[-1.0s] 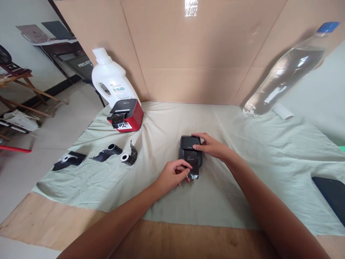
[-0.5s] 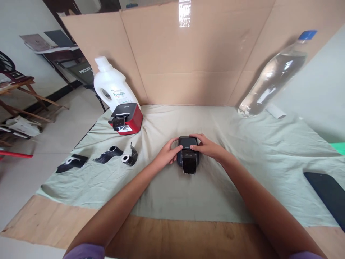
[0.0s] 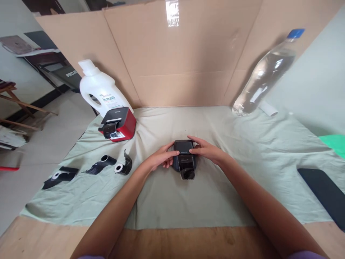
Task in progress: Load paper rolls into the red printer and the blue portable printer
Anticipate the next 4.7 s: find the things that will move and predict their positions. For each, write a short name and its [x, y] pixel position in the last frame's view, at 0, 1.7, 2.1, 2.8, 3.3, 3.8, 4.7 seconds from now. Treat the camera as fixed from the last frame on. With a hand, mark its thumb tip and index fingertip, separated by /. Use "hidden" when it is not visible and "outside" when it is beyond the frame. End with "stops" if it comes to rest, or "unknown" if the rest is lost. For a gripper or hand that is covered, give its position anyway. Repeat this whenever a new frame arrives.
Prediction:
blue portable printer: [184, 155] [266, 130] [274, 133] [268, 132] stops
red printer with black lid: [119, 124] [119, 124] [119, 124] [119, 124] [122, 124] [189, 142] [189, 145]
left hand: [180, 151]/[175, 143] [262, 124]/[251, 121] [270, 127]/[260, 127] [112, 116]/[108, 112] [108, 125]/[112, 119] [174, 151]/[172, 135] [176, 157]/[170, 140]
right hand: [189, 150]/[188, 137] [286, 114]/[261, 121] [298, 119]/[271, 125] [187, 133]/[185, 125] unknown

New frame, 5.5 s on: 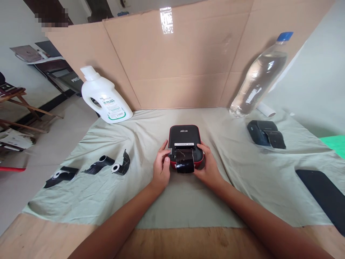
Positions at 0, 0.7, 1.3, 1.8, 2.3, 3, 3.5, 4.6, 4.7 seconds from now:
red printer with black lid: [185, 147] [185, 148] [183, 146] [177, 148] [176, 140] [166, 149] [180, 143] [185, 143] [185, 144]
black paper roll with white core: [105, 161] [105, 161] [105, 161] [105, 161] [105, 161] [105, 161] [132, 149] [184, 146] [184, 146]
black paper roll with white core: hidden hidden [185, 145] [188, 134] [111, 130] [113, 145] stops
left hand: [167, 157]/[171, 152] [172, 158]/[171, 153] [172, 158]/[171, 152] [173, 158]/[171, 152] [178, 158]/[173, 149] [175, 159]/[168, 152] [173, 158]/[171, 149] [179, 163]/[180, 154] [179, 163]/[180, 154]
right hand: [190, 165]/[197, 145] [189, 164]/[199, 139] [188, 140]/[183, 141] [184, 142]/[181, 139] [103, 137]/[101, 132] [103, 163]/[101, 161] [137, 154]/[120, 148] [189, 129]/[192, 135] [195, 118]/[197, 123]

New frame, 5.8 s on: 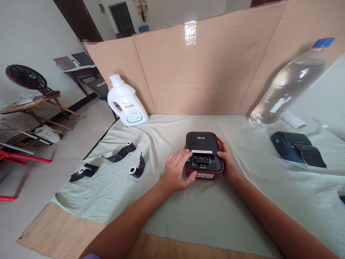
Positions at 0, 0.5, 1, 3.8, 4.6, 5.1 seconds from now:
blue portable printer: [292, 147] [292, 147] [292, 147] [292, 147] [295, 148] [286, 152]
red printer with black lid: [204, 154] [202, 155] [202, 155] [134, 129] stops
black paper roll with white core: [129, 147] [129, 147] [129, 147] [127, 145] [114, 161] [115, 161]
left hand: [194, 172]/[193, 155] [191, 170]/[190, 153] [189, 169]/[189, 157] [130, 147]/[129, 142] [117, 157]/[112, 150] [139, 170]/[138, 156]
right hand: [215, 151]/[214, 137] [220, 149]/[216, 137] [217, 152]/[216, 137] [232, 156]/[232, 144] [288, 147]/[313, 145] [272, 147]/[294, 144]

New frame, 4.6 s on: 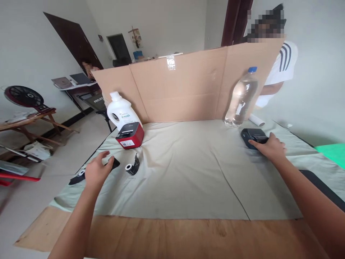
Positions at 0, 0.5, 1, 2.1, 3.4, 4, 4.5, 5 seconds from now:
blue portable printer: [253, 138] [246, 140] [183, 151] [186, 155] [182, 157] stops
black paper roll with white core: [132, 168] [131, 165] [113, 176] [112, 179] stops
left hand: [116, 157]/[111, 152] [135, 167]/[133, 156] [116, 175]/[108, 163] [179, 151]/[181, 147] [175, 155]/[177, 149] [175, 154]/[178, 149] [175, 154]/[178, 149] [175, 152]/[177, 146]
right hand: [250, 138]/[267, 135] [238, 139]/[253, 135] [178, 156]/[190, 142] [194, 154]/[191, 146] [191, 158]/[188, 149] stops

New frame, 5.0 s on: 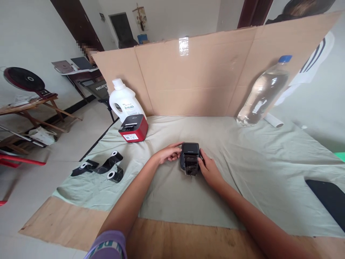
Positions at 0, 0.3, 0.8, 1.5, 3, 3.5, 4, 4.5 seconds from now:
black paper roll with white core: [114, 175] [114, 175] [114, 175] [114, 175] [182, 155] [189, 146] [189, 151] [189, 151]
black paper roll with white core: hidden [191, 154] [191, 154] [155, 150] [130, 171] stops
left hand: [182, 151]/[184, 143] [186, 142]/[185, 145] [186, 141]/[186, 141] [158, 154]/[153, 154] [187, 159]/[185, 154] [192, 165]/[181, 152] [191, 164]/[182, 152] [191, 163]/[183, 151]
right hand: [199, 158]/[197, 148] [199, 158]/[197, 147] [199, 158]/[197, 148] [199, 158]/[199, 148] [194, 149]/[189, 147] [194, 146]/[190, 143] [193, 148]/[192, 144] [192, 148]/[187, 145]

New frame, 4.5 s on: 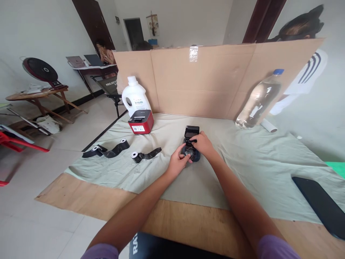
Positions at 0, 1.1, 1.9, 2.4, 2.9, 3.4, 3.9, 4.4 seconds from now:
blue portable printer: [191, 145] [191, 149] [190, 149] [208, 148] [260, 144] [261, 144] [258, 142] [258, 142]
red printer with black lid: [141, 122] [141, 122] [141, 122] [141, 122] [141, 122] [141, 122] [141, 122] [150, 119]
left hand: [192, 153]/[185, 144] [190, 167]/[197, 164] [188, 143]/[184, 138] [210, 143]/[200, 136] [268, 143]/[254, 133] [231, 137]/[228, 131] [130, 118]/[130, 117] [142, 117]/[144, 118]
right hand: [193, 143]/[189, 140] [197, 144]/[192, 140] [196, 144]/[194, 139] [218, 143]/[214, 138] [269, 138]/[267, 133] [269, 137]/[271, 132] [155, 129]/[155, 119] [149, 128]/[160, 110]

